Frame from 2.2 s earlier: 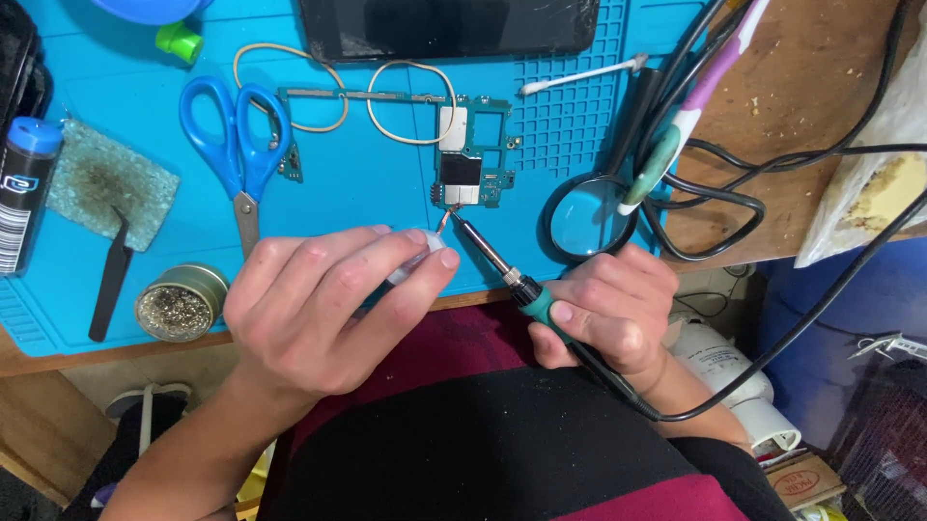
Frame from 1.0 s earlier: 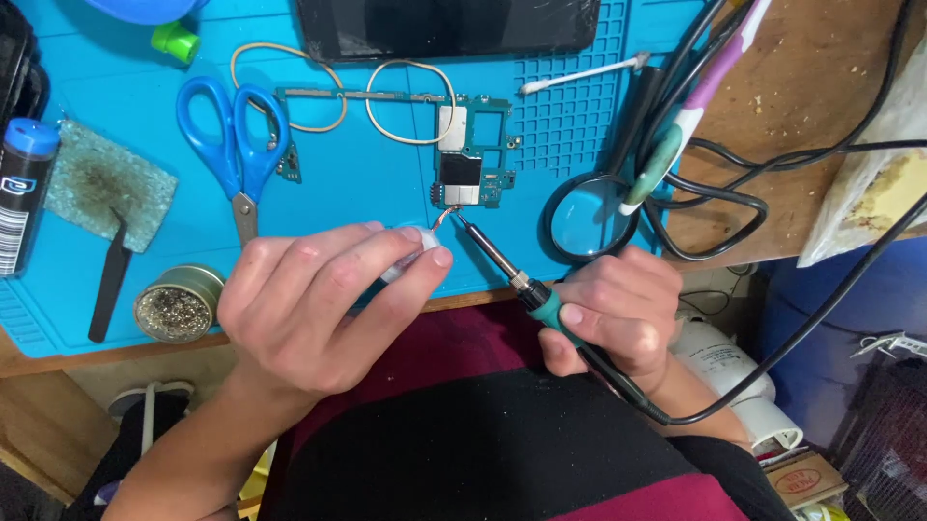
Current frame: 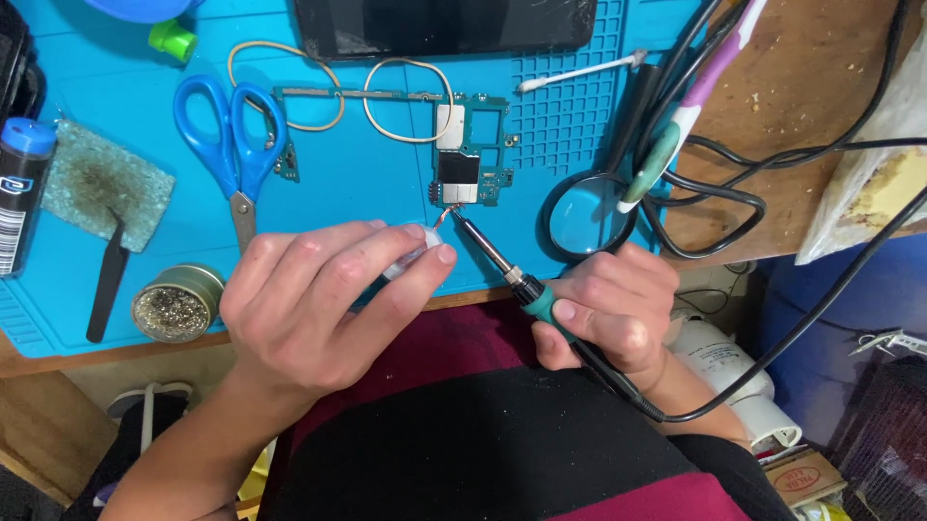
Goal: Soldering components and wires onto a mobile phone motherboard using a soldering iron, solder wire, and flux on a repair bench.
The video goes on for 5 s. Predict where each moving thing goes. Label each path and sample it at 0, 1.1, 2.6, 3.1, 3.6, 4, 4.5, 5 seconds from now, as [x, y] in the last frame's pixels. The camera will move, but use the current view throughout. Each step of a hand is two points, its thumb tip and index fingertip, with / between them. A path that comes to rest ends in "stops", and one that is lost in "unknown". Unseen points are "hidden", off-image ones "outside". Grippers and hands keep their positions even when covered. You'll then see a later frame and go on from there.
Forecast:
soldering iron with green grip: [539, 302] [537, 304] [552, 311] [560, 310] [570, 313] [590, 341] [593, 431] [631, 509]
white desoldering wick spool: [413, 250] [411, 252] [419, 257] [412, 253] [431, 270] [419, 281] [410, 293] [410, 293]
round tin of brass wool: [177, 305] [177, 305] [177, 305] [177, 305] [177, 305] [177, 305] [184, 316] [191, 283]
left hand: [437, 248]/[448, 243] [437, 248]/[446, 246] [446, 263]/[447, 255] [443, 254]/[443, 248] [449, 275]/[455, 276] [423, 324]/[416, 343] [170, 427]/[151, 398] [185, 369]/[69, 350]
right hand: [542, 323]/[571, 313] [535, 327]/[563, 313] [555, 338]/[589, 318] [562, 331]/[597, 317] [581, 352]/[607, 327] [591, 385]/[614, 349] [621, 508]/[613, 427] outside/[676, 498]

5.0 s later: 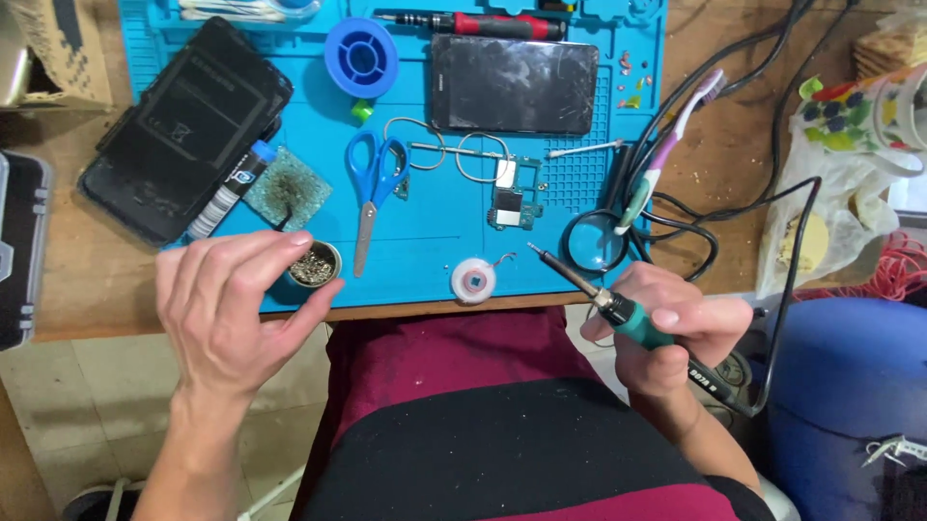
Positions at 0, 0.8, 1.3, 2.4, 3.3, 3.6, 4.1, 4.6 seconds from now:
soldering iron with green grip: [637, 324] [594, 305] [531, 304] [529, 297] [506, 317] [477, 272] [493, 271] [482, 289]
round tin of brass wool: [313, 265] [347, 271] [402, 277] stops
left hand: [344, 275]/[298, 240] [356, 278]/[316, 243] [393, 289]/[397, 249] [384, 287]/[390, 227] [381, 287]/[385, 230] [378, 277]/[385, 232] [378, 285]/[384, 235] [377, 286]/[381, 233]
right hand: [672, 353]/[663, 317] [603, 341]/[612, 305] [511, 325]/[499, 296] [487, 313]/[494, 280] [427, 319]/[446, 296] [399, 296]/[417, 266] [429, 295]/[461, 258] [416, 301]/[430, 271]

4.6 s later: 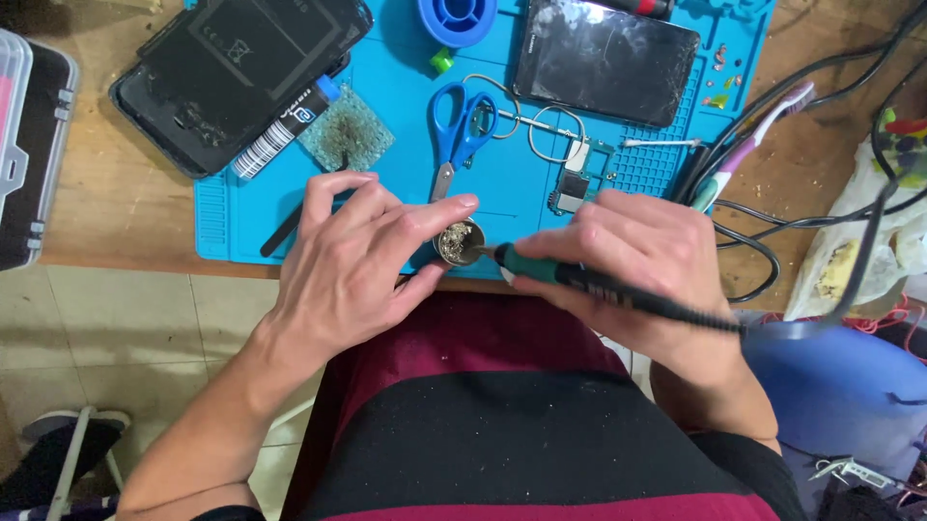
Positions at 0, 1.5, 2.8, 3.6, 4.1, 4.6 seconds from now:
soldering iron with green grip: [582, 279] [635, 255] [671, 287] [695, 337] [689, 332] [643, 334]
round tin of brass wool: [459, 242] [456, 239] [392, 234] stops
stained green sponge: [346, 135] [346, 135] [361, 161] [502, 190] [513, 218] [494, 216]
left hand: [435, 255]/[465, 201] [440, 251]/[461, 193] [342, 132]/[369, 115] [507, 203]/[429, 231] [485, 263]/[468, 298] [515, 269]/[498, 258]
right hand: [501, 281]/[526, 252] [593, 268]/[596, 233] [666, 304]/[676, 269] [684, 365]/[707, 332] [674, 359]/[699, 328] [622, 349]/[645, 353]

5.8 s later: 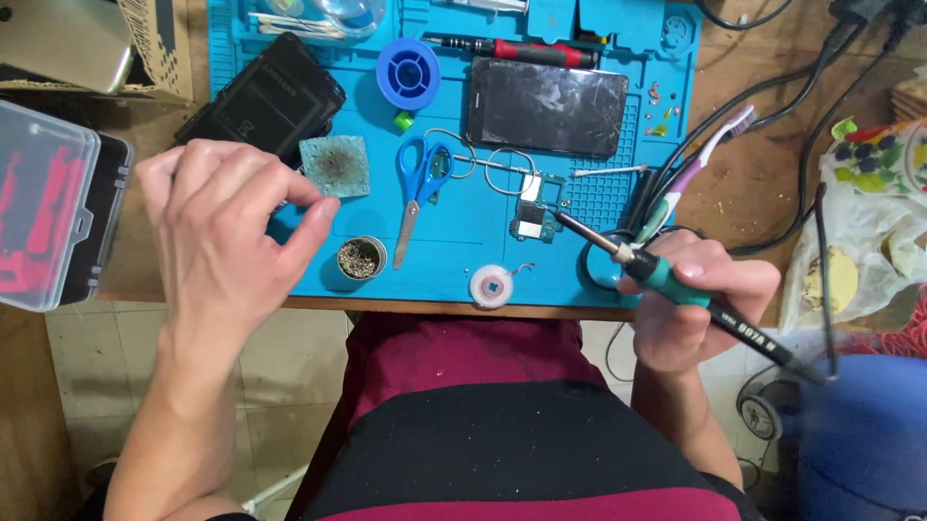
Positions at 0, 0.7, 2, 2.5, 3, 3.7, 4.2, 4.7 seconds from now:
soldering iron with green grip: [674, 284] [650, 284] [644, 290] [698, 279] [699, 282] [638, 239] [622, 237] [611, 235]
green and white flux syringe: hidden hidden hidden [373, 222] [580, 286] [565, 241] [557, 242] [551, 240]
left hand: [334, 192]/[306, 207] [377, 281]/[342, 234] unknown
right hand: [698, 311]/[693, 278] [663, 302]/[677, 274] [653, 313]/[665, 284] [637, 336]/[688, 306] [667, 310]/[637, 276] [588, 262]/[638, 246] [576, 260]/[623, 245] [567, 257]/[609, 242]

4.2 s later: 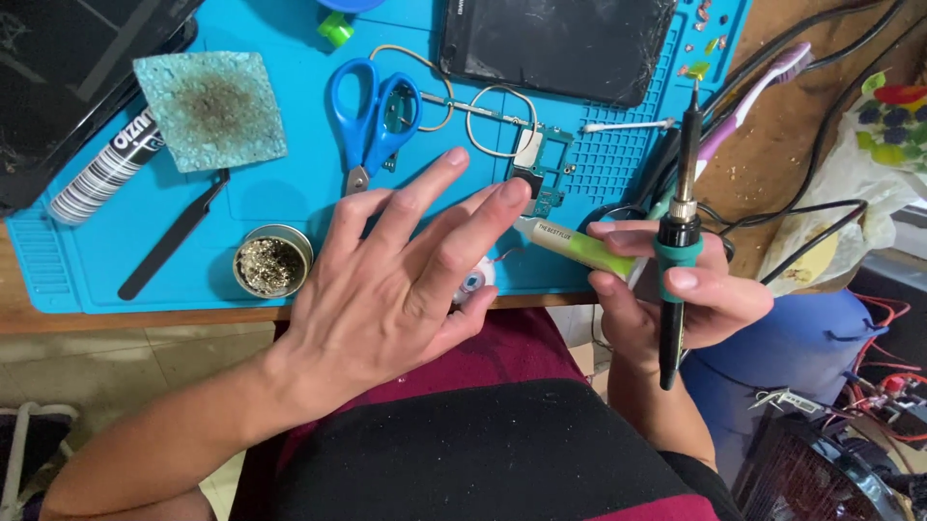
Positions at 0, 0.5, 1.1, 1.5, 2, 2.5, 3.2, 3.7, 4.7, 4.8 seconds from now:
soldering iron with green grip: [678, 260] [664, 257] [665, 261] [661, 265] [656, 269] [656, 269] [732, 269] [731, 361] [734, 424] [729, 410]
green and white flux syringe: [579, 247] [571, 245] [571, 246] [571, 247] [570, 248] [571, 248] [602, 255] [575, 332] outside outside
left hand: [486, 267]/[511, 203] [491, 271]/[510, 197] [487, 270]/[511, 196] [488, 269]/[513, 196] [492, 274]/[514, 197] [489, 270]/[515, 197] [491, 270]/[511, 195] [580, 408]/[573, 305] unknown
right hand: [602, 275]/[686, 280] [591, 270]/[668, 275] [591, 273]/[666, 281] [586, 273]/[659, 282] [584, 274]/[652, 284] [582, 275]/[655, 286] [636, 280]/[722, 295] [615, 374]/[735, 404] [696, 468]/[715, 446] [694, 454]/[710, 430]

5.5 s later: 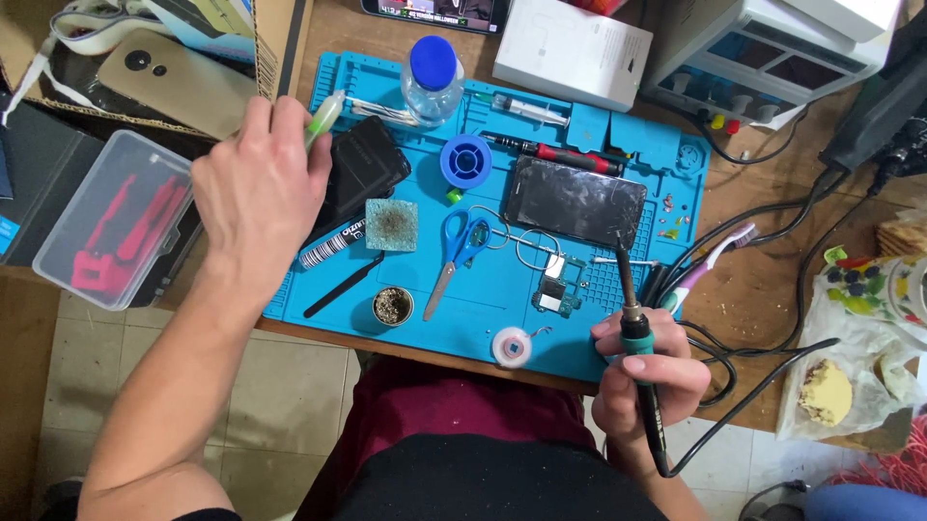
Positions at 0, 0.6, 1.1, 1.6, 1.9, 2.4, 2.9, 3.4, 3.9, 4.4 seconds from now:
soldering iron with green grip: [639, 349] [650, 348] [675, 348] [693, 318] [677, 318] [714, 327] [699, 329] [692, 322] [723, 318] [716, 312]
green and white flux syringe: [323, 117] [339, 93] [330, 102] stops
blue solder wire spool: [465, 161] [465, 161] [465, 161] [508, 276] [538, 318] [561, 326] [545, 335] [554, 341] [556, 322] [575, 319]
left hand: [327, 135]/[290, 134] [326, 106]/[308, 114] [487, 201]/[466, 129] [526, 279]/[538, 245] [575, 358]/[556, 291] [557, 345]/[586, 302] [569, 379]/[566, 315] [578, 344]/[576, 348] [590, 353]/[598, 278] [578, 336]/[599, 278]
right hand: [622, 372]/[636, 365] [633, 371]/[646, 364] [668, 390]/[668, 358] [632, 359]/[664, 334] [594, 360]/[655, 336] [619, 368]/[684, 346] [606, 361]/[674, 353] [611, 352]/[664, 343] [618, 356]/[690, 337] [612, 354]/[687, 336]

